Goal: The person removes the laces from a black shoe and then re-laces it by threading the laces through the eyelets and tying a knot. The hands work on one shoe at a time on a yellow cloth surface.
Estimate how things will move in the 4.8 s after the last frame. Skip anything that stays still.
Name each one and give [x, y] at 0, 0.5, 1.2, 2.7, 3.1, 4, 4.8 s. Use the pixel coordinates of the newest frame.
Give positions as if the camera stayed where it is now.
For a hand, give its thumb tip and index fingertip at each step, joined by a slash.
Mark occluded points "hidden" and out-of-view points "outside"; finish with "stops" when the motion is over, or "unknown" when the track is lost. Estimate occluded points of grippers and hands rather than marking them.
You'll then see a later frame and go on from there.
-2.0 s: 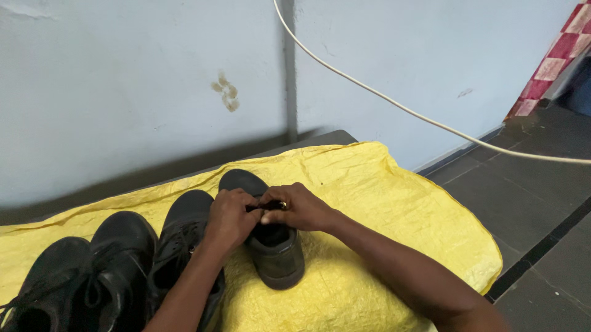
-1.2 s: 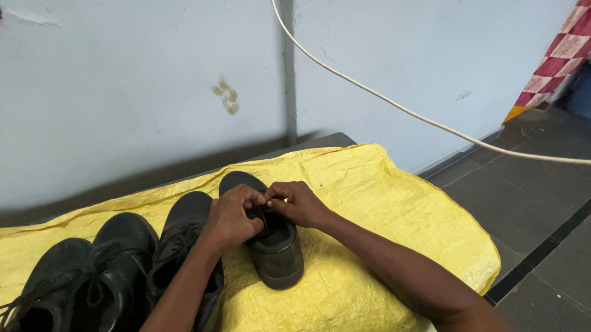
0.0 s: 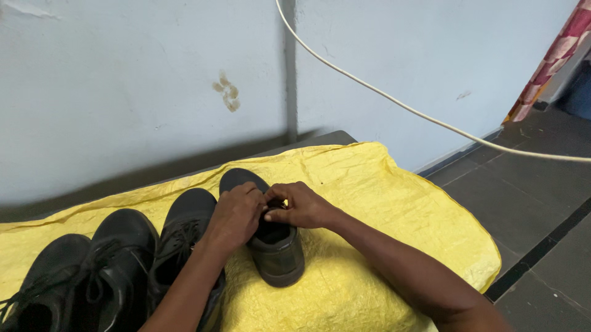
black shoelace: [264, 206] [250, 198] [224, 186] [259, 196] [261, 196] [264, 200] [259, 198]
left hand: [263, 204]/[260, 204] [238, 182]/[243, 179] [177, 166]/[170, 155] [252, 204]/[257, 199] [249, 202]/[252, 197] [253, 204]/[253, 199] [239, 198]/[240, 191]
right hand: [267, 217]/[266, 202] [269, 200]/[268, 197] [272, 198]/[271, 197] [271, 208]/[269, 201] [269, 200]/[265, 191] [274, 196]/[273, 194] [278, 196]/[281, 197]

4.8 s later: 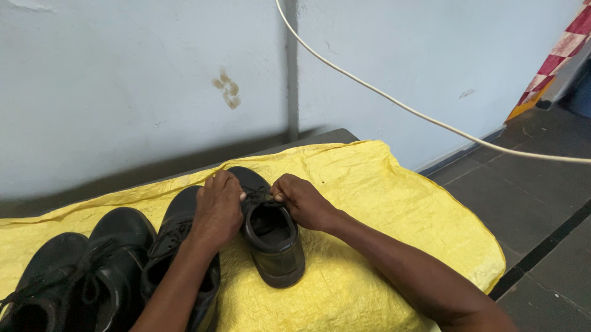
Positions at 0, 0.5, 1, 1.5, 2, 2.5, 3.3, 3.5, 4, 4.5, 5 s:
black shoelace: [259, 196] [253, 195] [245, 195] [255, 197] [251, 197] [256, 196] [258, 197] [256, 196] [262, 200] stops
left hand: [239, 196]/[239, 189] [226, 183]/[227, 175] [216, 176]/[219, 174] [246, 190]/[244, 184] [236, 194]/[249, 181] [248, 197]/[250, 191] [248, 192]/[248, 189] [245, 190]/[248, 189] [254, 198]/[256, 192] [257, 200]/[257, 198] [259, 203]/[258, 175]
right hand: [278, 195]/[281, 195] [268, 208]/[261, 194] [265, 208]/[261, 195] [270, 199]/[266, 194] [264, 209]/[264, 202] [267, 204]/[272, 197] [269, 205]/[270, 199] [268, 205]/[270, 198] [271, 204]/[272, 200] [266, 201]/[266, 196] [268, 198]/[267, 194]

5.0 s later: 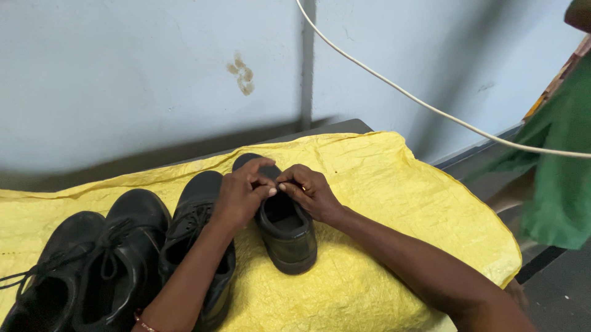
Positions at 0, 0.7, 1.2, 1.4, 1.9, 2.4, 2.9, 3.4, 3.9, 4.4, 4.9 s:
left hand: [273, 191]/[273, 163] [271, 187]/[258, 170] [274, 188]/[269, 178] [274, 187]/[269, 179] [274, 186]/[271, 181] [268, 190]/[273, 190] [276, 191]/[271, 185] [274, 197]/[270, 198] [273, 196]/[268, 196] [273, 193]/[268, 193] [280, 195]/[270, 186]
right hand: [282, 186]/[281, 182] [277, 202]/[281, 190] [283, 193]/[283, 187] [292, 184]/[297, 178] [301, 187]/[303, 191] [286, 195]/[287, 190] [285, 203]/[278, 178] [282, 196]/[278, 190] [281, 190]/[283, 189] [282, 193]/[288, 189] [288, 184]/[285, 188]

